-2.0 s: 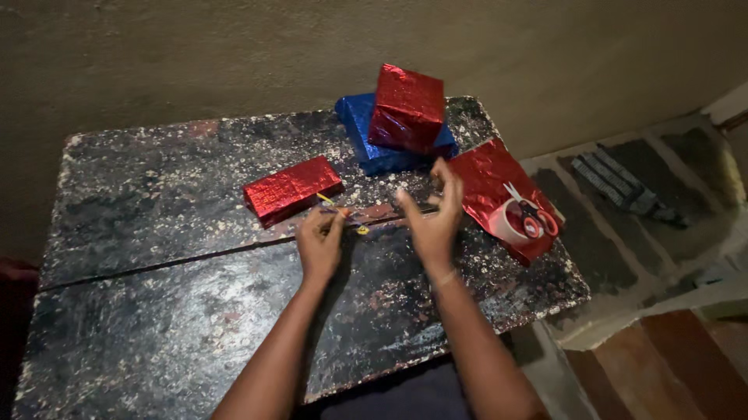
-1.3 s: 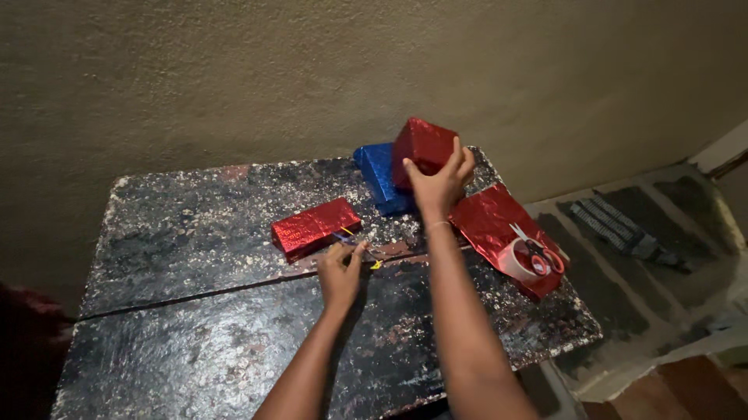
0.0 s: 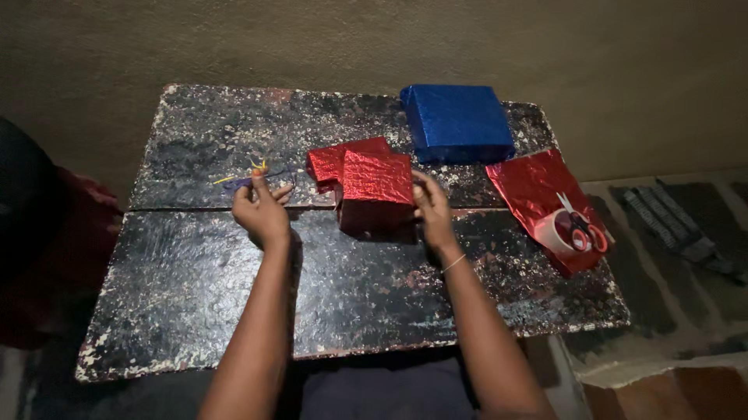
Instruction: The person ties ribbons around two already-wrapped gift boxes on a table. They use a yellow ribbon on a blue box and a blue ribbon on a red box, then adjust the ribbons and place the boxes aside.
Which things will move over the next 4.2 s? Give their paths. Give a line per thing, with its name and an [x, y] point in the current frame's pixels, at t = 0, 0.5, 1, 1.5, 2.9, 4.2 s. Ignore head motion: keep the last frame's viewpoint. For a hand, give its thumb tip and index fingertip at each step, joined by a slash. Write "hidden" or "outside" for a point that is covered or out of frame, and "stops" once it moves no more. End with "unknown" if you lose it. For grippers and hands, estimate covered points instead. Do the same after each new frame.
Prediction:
red foil-wrapped cube box: [376, 190] [332, 193] [331, 182] [308, 173] [286, 166] [307, 176]
blue foil-wrapped box: [457, 121] [457, 121] [460, 120] [445, 159] [445, 208] [419, 211]
flat red foil-wrapped box: [344, 154] [344, 154] [344, 154] [344, 154] [324, 130] [367, 144]
yellow ribbon: [245, 174] [229, 183] [355, 185] [327, 178] [248, 173] [247, 175]
purple-blue ribbon: [242, 183] [223, 193] [331, 207] [299, 202] [256, 162] [250, 160]
left hand: [255, 172]/[265, 174] [232, 178]/[235, 172] [354, 200]/[350, 195] [324, 184]/[325, 184] [248, 172]/[251, 169] [249, 175]/[258, 176]
right hand: [417, 186]/[413, 173] [397, 181]/[420, 146] [422, 167]/[443, 124] [409, 214]/[427, 166] [341, 163]/[345, 129] [437, 235]/[450, 180]

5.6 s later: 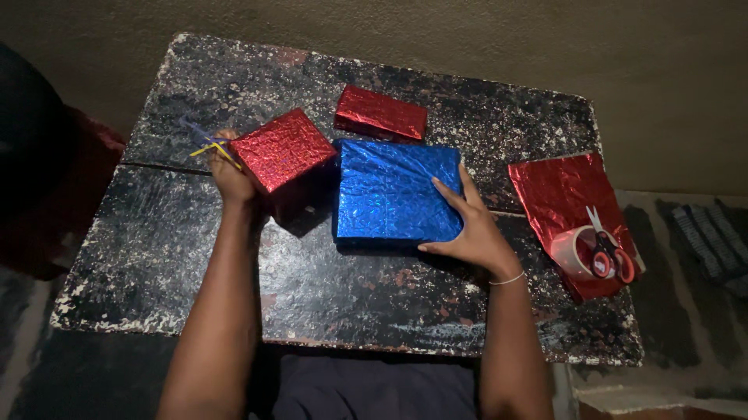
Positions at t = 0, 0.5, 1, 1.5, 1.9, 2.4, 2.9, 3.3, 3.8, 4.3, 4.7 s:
red foil-wrapped cube box: [286, 163] [275, 177] [284, 175] [303, 170] [300, 164] [279, 169] [275, 168] [276, 166] [276, 167] [279, 167] [276, 174]
yellow ribbon: [215, 147] [209, 146] [218, 139] [235, 139] [243, 148] [220, 136] [235, 134] [237, 133] [239, 133] [241, 134] [231, 141]
purple-blue ribbon: [203, 133] [196, 139] hidden hidden hidden hidden [199, 153] [197, 153] hidden hidden hidden
left hand: [222, 136]/[231, 142] [217, 138]/[226, 138] [217, 137]/[230, 143] [237, 136]/[242, 149] [231, 143]/[231, 143] [217, 127]/[226, 139] [234, 127]/[242, 137] [235, 126]/[245, 141] [236, 126]/[245, 136] [239, 129]/[248, 132] [224, 136]/[239, 144]
right hand: [422, 254]/[433, 180] [425, 253]/[436, 181] [425, 252]/[435, 182] [427, 248]/[436, 176] [427, 250]/[435, 177] [438, 191]/[447, 174] [273, 243]/[266, 212] [270, 239]/[265, 202] [259, 233]/[262, 197] [259, 227]/[264, 189] [264, 225]/[286, 173]

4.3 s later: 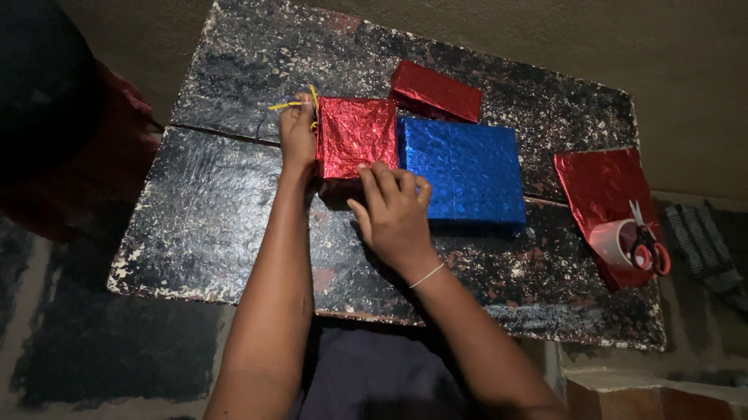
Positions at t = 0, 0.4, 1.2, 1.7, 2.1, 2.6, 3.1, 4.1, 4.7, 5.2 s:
yellow ribbon: [303, 104] [294, 111] [255, 122] [462, 239] [497, 269] [504, 268] [504, 248] [504, 248] [517, 239] [562, 199]
purple-blue ribbon: hidden hidden hidden [492, 232] [513, 248] [510, 248] [490, 239] [458, 229] stops
left hand: [305, 98]/[314, 103] [292, 104]/[305, 115] [243, 101]/[263, 111] [478, 232]/[484, 223] [512, 242]/[506, 241] [509, 238]/[512, 227] [496, 235]/[492, 226] [487, 259]/[500, 234] [478, 256]/[484, 235] [475, 256]/[483, 232]
right hand: [350, 204]/[363, 167] [362, 203]/[395, 153] [404, 203]/[419, 174] [506, 238]/[511, 224] [559, 237]/[564, 228] [560, 235]/[562, 226] [554, 239]/[557, 231] [523, 271]/[542, 253] [532, 269]/[532, 261] [567, 218]/[570, 203]

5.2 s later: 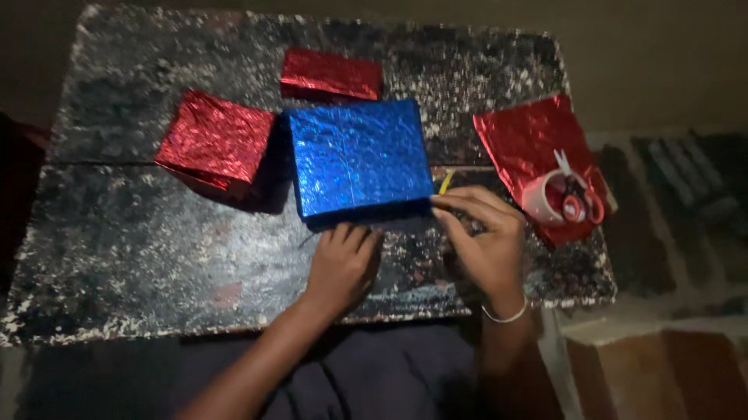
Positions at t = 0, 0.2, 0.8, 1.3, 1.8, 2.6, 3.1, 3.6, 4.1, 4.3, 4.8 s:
yellow ribbon: [446, 183] [396, 197] [371, 138] [377, 138] [366, 132] [361, 132] [348, 131] [352, 137] [351, 137] [352, 142] [353, 136]
left hand: [374, 256]/[377, 230] [375, 254]/[378, 230] [366, 147]/[362, 129] [368, 150]/[363, 136] [360, 137]/[359, 133] [356, 138]/[355, 130] [349, 138]/[351, 130] [353, 143]/[356, 137] [359, 147]/[358, 140] [359, 147]/[363, 136] [358, 152]/[360, 144]
right hand: [438, 208]/[437, 192] [396, 152]/[393, 136] [379, 139]/[385, 104] [386, 137]/[395, 107] [369, 149]/[383, 100] [372, 149]/[368, 135] [359, 156]/[360, 136] [364, 165]/[364, 144] [359, 175]/[364, 154] [365, 166]/[372, 152] [371, 157]/[370, 146]

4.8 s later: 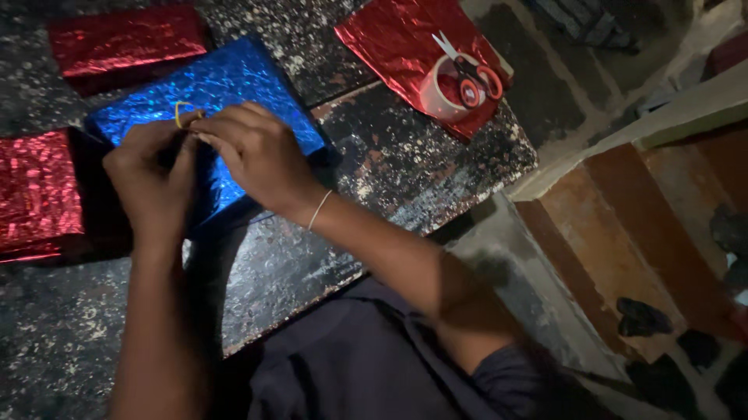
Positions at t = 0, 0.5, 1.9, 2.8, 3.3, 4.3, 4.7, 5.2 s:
yellow ribbon: [183, 117] [197, 126] [205, 133] [194, 131] [203, 135] [215, 132] stops
left hand: [194, 137]/[190, 126] [202, 148]/[171, 122] [203, 158]/[205, 144] [203, 158]/[192, 130] [206, 160]/[198, 138] [194, 168]/[204, 149] [198, 161]/[205, 146] [198, 160]/[202, 144]
right hand: [207, 138]/[198, 126] [214, 129]/[208, 118] [222, 137]/[218, 130] [221, 143]/[211, 130] [225, 144]/[215, 132] [449, 168]/[449, 153] [446, 164]/[441, 156] [444, 146]/[441, 145]

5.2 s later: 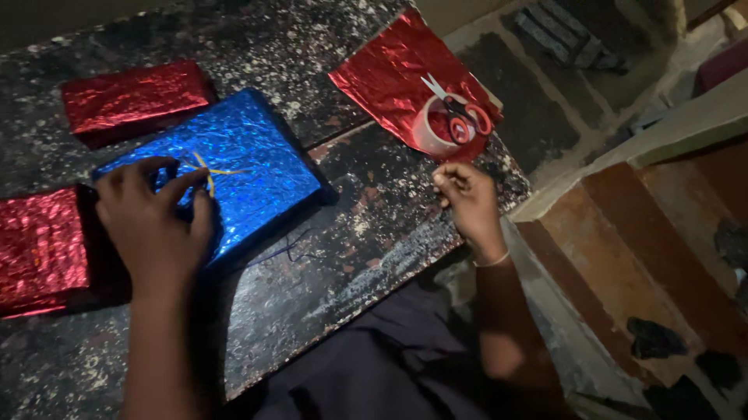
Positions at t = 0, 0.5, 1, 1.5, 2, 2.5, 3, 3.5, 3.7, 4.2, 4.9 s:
yellow ribbon: [209, 173] [199, 179] [194, 179] [197, 178] [199, 179] [202, 181] [197, 173] [203, 178] [199, 175] [206, 180] [198, 176]
left hand: [197, 197]/[201, 182] [196, 201]/[192, 185] [196, 201]/[191, 186] [199, 201]/[195, 183] [190, 196]/[184, 174] stops
right hand: [437, 177]/[434, 176] [289, 163]/[289, 160] [201, 169]/[201, 163] [206, 177]/[202, 171] [209, 183]/[204, 176] [218, 187]/[203, 175] [232, 181]/[201, 175] [244, 177]/[221, 176] [234, 186]/[205, 172] [235, 196]/[206, 182] [239, 185]/[207, 175]

